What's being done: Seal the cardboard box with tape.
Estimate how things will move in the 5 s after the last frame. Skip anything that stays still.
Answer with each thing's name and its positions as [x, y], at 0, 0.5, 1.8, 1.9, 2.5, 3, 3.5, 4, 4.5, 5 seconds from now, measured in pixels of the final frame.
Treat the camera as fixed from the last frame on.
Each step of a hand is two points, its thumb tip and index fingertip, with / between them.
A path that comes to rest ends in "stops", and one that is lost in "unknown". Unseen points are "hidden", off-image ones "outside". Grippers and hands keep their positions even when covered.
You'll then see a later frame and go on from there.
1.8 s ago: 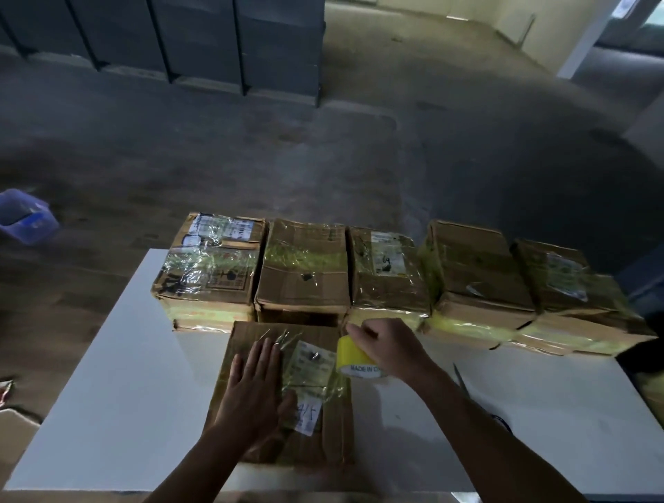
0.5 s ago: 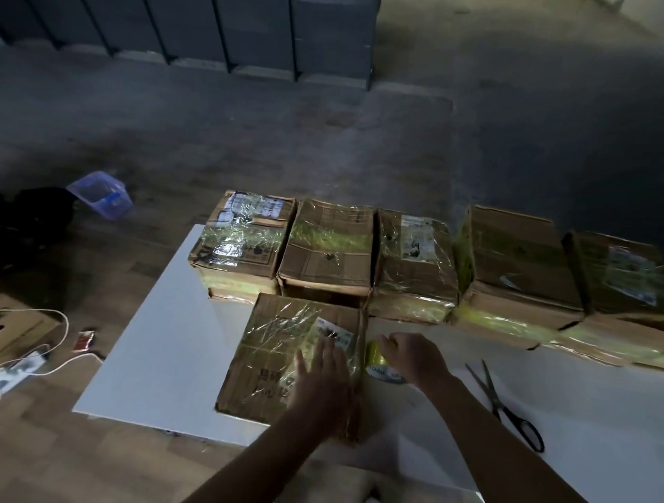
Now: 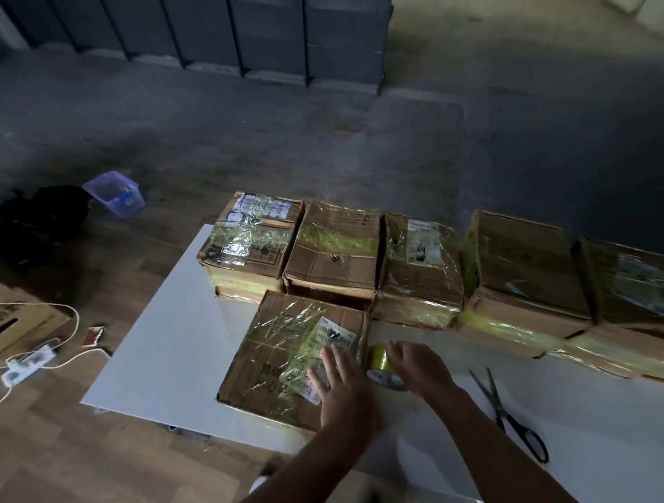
taped cardboard box with white label: [296, 361] [296, 361] [296, 361] [296, 361] [296, 361] [282, 357] [248, 364] stops
yellow tape roll: [386, 367] [386, 372] [368, 369] [368, 369] [368, 369] [368, 369] [368, 369] [317, 418] stops
black-handled scissors: [505, 416] [505, 416] [508, 421] [507, 423] [463, 382] [382, 340] [339, 368] [354, 374] [356, 373] [337, 378]
left hand: [348, 398]/[341, 389] [361, 386]/[371, 351] [467, 420]/[477, 395] [467, 421]/[477, 395] [430, 413]/[444, 385] [330, 428]/[330, 363] [269, 423]/[275, 400] [309, 424]/[284, 416] [311, 423]/[296, 426] [311, 423]/[295, 427]
right hand: [386, 342]/[393, 352] [395, 352]/[400, 368] [507, 432]/[517, 421] [512, 437]/[518, 423] [461, 406]/[456, 382] [383, 363]/[375, 345] [360, 370]/[346, 377] [370, 390]/[356, 378] [369, 387]/[358, 377] [352, 391]/[339, 380]

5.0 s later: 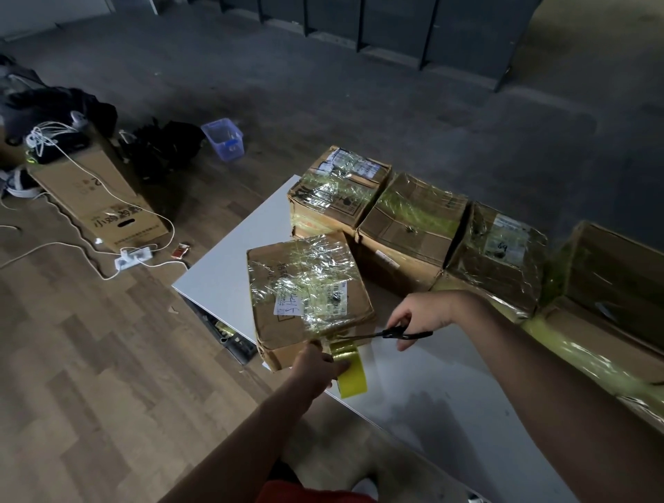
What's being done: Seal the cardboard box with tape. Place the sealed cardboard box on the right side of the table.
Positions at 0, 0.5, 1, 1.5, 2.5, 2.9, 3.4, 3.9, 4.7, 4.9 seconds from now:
taped cardboard box with white label: [309, 298] [309, 298] [309, 298] [309, 298] [309, 298] [309, 298] [301, 286] [290, 305] [304, 320] [307, 321]
yellow tape roll: [350, 374] [350, 375] [348, 374] [360, 380] [443, 370] [449, 392] stops
black-handled scissors: [382, 334] [377, 331] [379, 330] [420, 342] [481, 381] [470, 378] stops
left hand: [346, 365]/[332, 362] [346, 367]/[331, 363] [345, 367]/[329, 360] [363, 378]/[350, 367] [435, 388]/[414, 352] [349, 348]/[354, 335] [329, 330]/[331, 304] [292, 298]/[296, 295] [306, 284]/[279, 253] [290, 274]/[277, 261]
right hand: [393, 347]/[383, 336] [386, 345]/[376, 333] [393, 342]/[380, 331] [426, 361]/[417, 344] [485, 373]/[482, 367] [396, 323]/[395, 332] [355, 333]/[355, 352] [330, 319]/[344, 336] [351, 287]/[375, 298] [368, 290]/[373, 301]

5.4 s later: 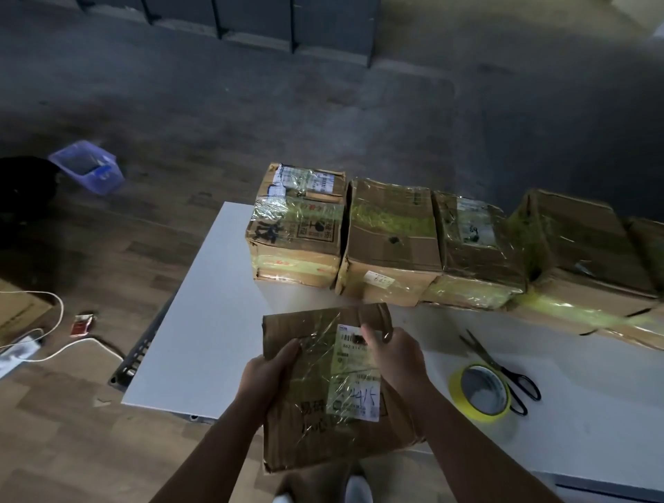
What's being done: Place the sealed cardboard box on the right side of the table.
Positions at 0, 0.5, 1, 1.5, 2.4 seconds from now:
taped cardboard box with white label: [334, 386] [338, 385] [362, 345] [362, 368] [155, 335]
left hand: [301, 342]/[296, 361] [291, 350]/[287, 383] [302, 376]/[302, 386] [310, 440]/[290, 417] [94, 409]/[77, 398]
right hand: [361, 324]/[377, 346] [367, 334]/[369, 357] [418, 312]/[418, 301] [421, 387]/[435, 350] [208, 341]/[229, 309]

